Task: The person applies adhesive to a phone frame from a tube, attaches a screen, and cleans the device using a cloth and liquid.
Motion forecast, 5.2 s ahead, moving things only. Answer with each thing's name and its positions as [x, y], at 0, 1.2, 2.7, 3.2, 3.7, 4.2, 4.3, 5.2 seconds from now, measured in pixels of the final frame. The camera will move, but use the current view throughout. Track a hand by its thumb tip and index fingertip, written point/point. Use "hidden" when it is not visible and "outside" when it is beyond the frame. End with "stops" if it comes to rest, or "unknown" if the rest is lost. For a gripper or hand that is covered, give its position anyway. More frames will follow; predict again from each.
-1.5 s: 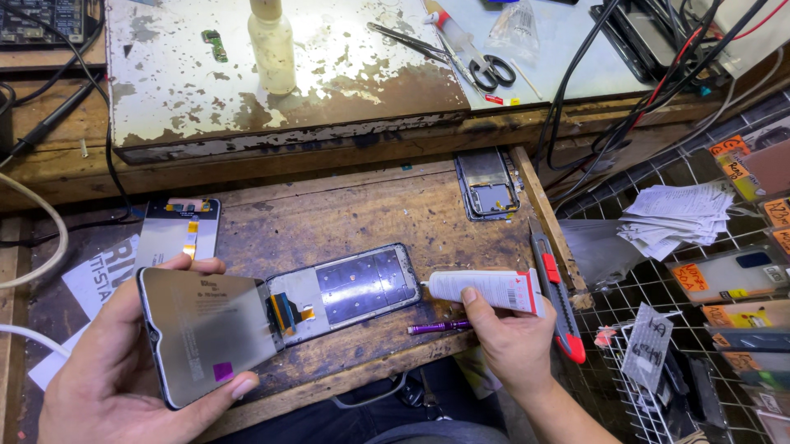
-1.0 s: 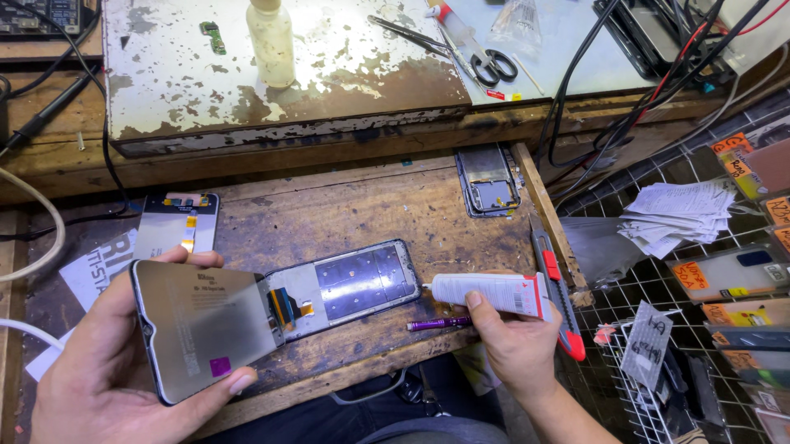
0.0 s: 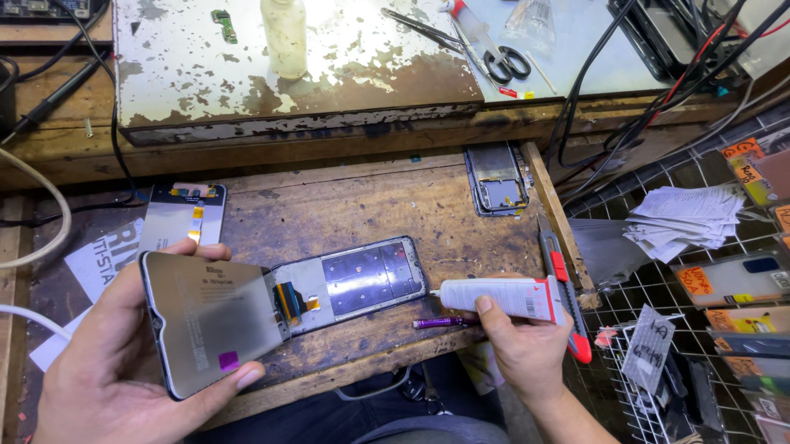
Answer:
white adhesive tube with red end: [500, 297] [466, 303] [359, 308] [365, 307] [363, 309] [365, 307] [366, 308] [379, 303]
left hand: [249, 366]/[193, 245] [246, 374]/[190, 244] [234, 378]/[187, 250] stops
right hand: [484, 300]/[488, 282] [452, 317]/[456, 297] [344, 320]/[345, 296] [351, 320]/[350, 298] [351, 322]/[351, 300] [353, 319]/[354, 298] [353, 319]/[355, 297] [365, 316]/[366, 296]

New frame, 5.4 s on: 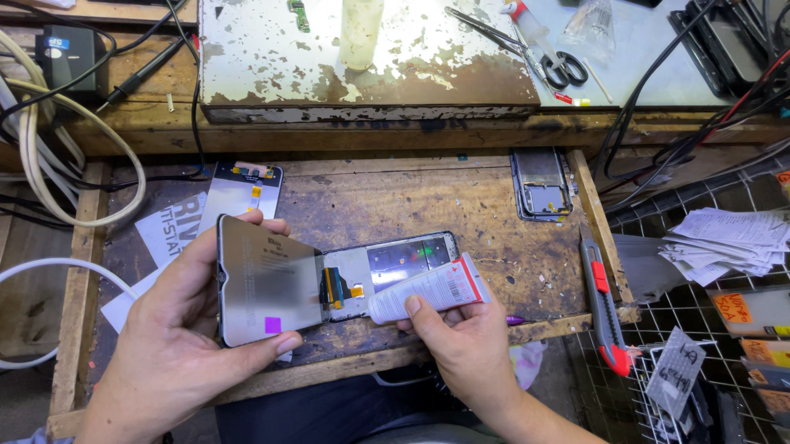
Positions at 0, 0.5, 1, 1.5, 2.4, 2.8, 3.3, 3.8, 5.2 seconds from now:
white adhesive tube with red end: [426, 290] [429, 289] [438, 289] [446, 288] [463, 286] [474, 285] [481, 285] [484, 284] [501, 283]
right hand: [413, 301]/[412, 283] [415, 301]/[415, 282] [425, 298]/[424, 286] [432, 296]/[432, 285] [448, 294]/[447, 284] [460, 292]/[458, 283] [466, 293]/[462, 284] [471, 291]/[467, 285] [487, 288]/[485, 278]

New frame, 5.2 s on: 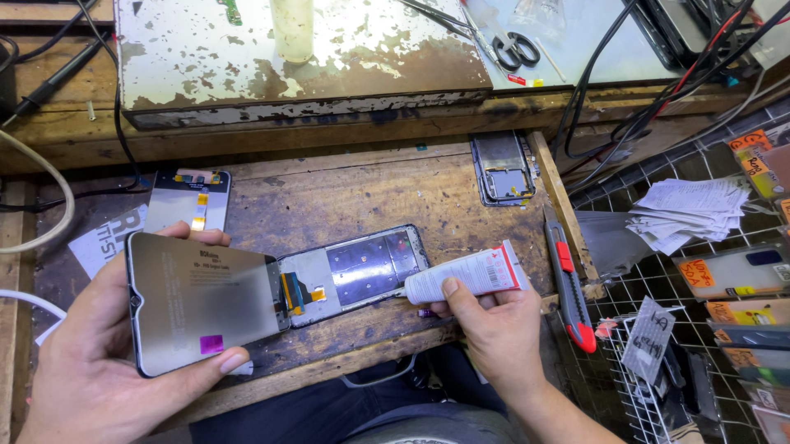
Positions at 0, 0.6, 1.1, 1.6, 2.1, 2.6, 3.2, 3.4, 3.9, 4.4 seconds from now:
white adhesive tube with red end: [464, 275] [477, 274] [492, 272] [494, 272] [504, 270] [505, 270] [535, 225] [498, 238] [497, 229] [497, 229]
replacement phone screen with purple sticker: [205, 301] [202, 303] [201, 305] [202, 305] [202, 306] [203, 304] [202, 305] [198, 306] [201, 305] [192, 310]
red and black utility knife: [568, 282] [568, 282] [568, 282] [568, 282] [568, 282] [568, 282] [568, 282] [568, 282] [568, 282] [560, 258]
left hand: [234, 352]/[188, 231] [232, 350]/[183, 232] [230, 353]/[182, 234] [231, 352]/[182, 236] [236, 349]/[181, 235] [232, 351]/[183, 232] [236, 348]/[177, 233] [235, 345]/[175, 237] [235, 350]/[174, 246] [241, 359]/[182, 241]
right hand: [450, 281]/[448, 271] [463, 279]/[461, 274] [479, 276]/[472, 269] [479, 276]/[474, 270] [491, 273]/[487, 266] [492, 273]/[489, 265] [534, 228]/[543, 193] [505, 236]/[501, 211] [465, 343]/[454, 304] [549, 269]/[562, 240]

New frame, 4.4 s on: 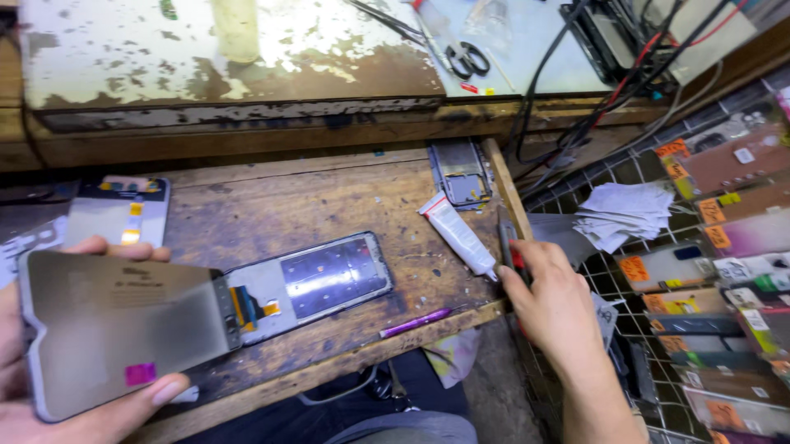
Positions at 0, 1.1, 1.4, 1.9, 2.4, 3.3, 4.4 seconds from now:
replacement phone screen with purple sticker: [127, 331] [135, 321] [139, 320] [135, 321] [131, 322] [159, 305] [122, 342]
red and black utility knife: [515, 261] [392, 308] [395, 306] [397, 302] [417, 310] [455, 265] [486, 262]
left hand: [186, 381]/[114, 253] [172, 388]/[107, 247] [177, 384]/[110, 245] [174, 387]/[107, 248] [173, 390]/[100, 246] [193, 386]/[116, 231] [172, 389]/[105, 258]
right hand: [505, 272]/[517, 244] [402, 320]/[369, 298] [402, 313]/[373, 292] [398, 316]/[369, 294] [415, 326]/[386, 301] [451, 277]/[456, 243] [410, 321]/[404, 303]

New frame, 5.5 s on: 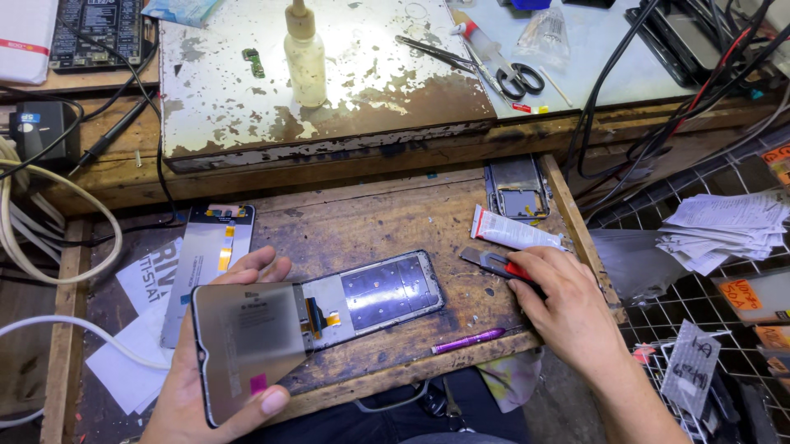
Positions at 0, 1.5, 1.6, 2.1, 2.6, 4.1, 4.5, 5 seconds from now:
replacement phone screen with purple sticker: [251, 345] [277, 334] [278, 333] [283, 333] [280, 331] [419, 283] [397, 290] [365, 300]
open phone body frame: [372, 298] [372, 298] [372, 298] [372, 298] [372, 298] [352, 306] [345, 308] [345, 308]
left hand: [289, 382]/[253, 275] [302, 393]/[297, 276] [304, 392]/[296, 274] [309, 389]/[291, 263] [309, 394]/[285, 265] [325, 353]/[292, 305] [330, 374]/[314, 308] [294, 368]/[288, 310]
right hand: [515, 287]/[512, 258] [337, 312]/[329, 304] [338, 311]/[329, 302] [337, 313]/[338, 301] [434, 336]/[438, 323] [465, 313]/[412, 264] [441, 322]/[395, 277] [415, 330]/[365, 289]

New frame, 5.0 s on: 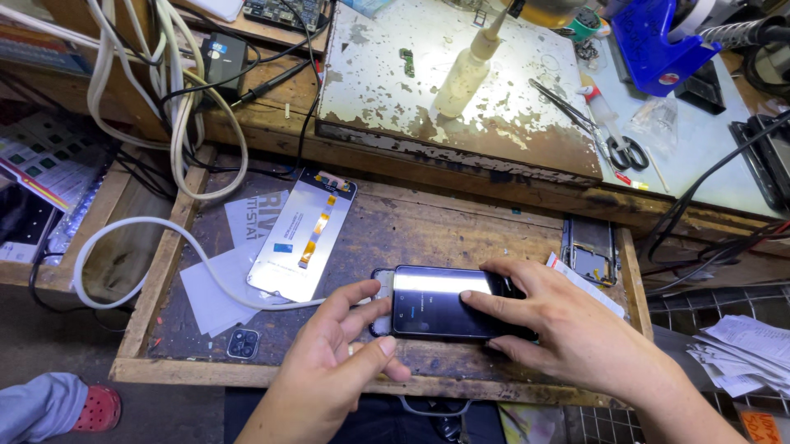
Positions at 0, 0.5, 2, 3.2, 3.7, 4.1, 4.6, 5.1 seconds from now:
replacement phone screen with purple sticker: [459, 303] [438, 302] [434, 303] [438, 307] [445, 304] [463, 301] stops
open phone body frame: [441, 305] [436, 304] [434, 305] [441, 309] [450, 306] [469, 304] stops
left hand: [386, 343]/[383, 287] [338, 352]/[329, 308] [393, 365]/[387, 307] [379, 360]/[378, 307] [421, 333]/[407, 308] [442, 324]/[431, 296] [458, 327]/[454, 280] [450, 324]/[439, 283]
right hand: [499, 348]/[464, 294] [476, 342]/[442, 293] [473, 346]/[433, 302] [538, 368]/[516, 329] [533, 361]/[518, 326] [537, 361]/[523, 329] [536, 363]/[523, 329] [631, 402]/[634, 379]

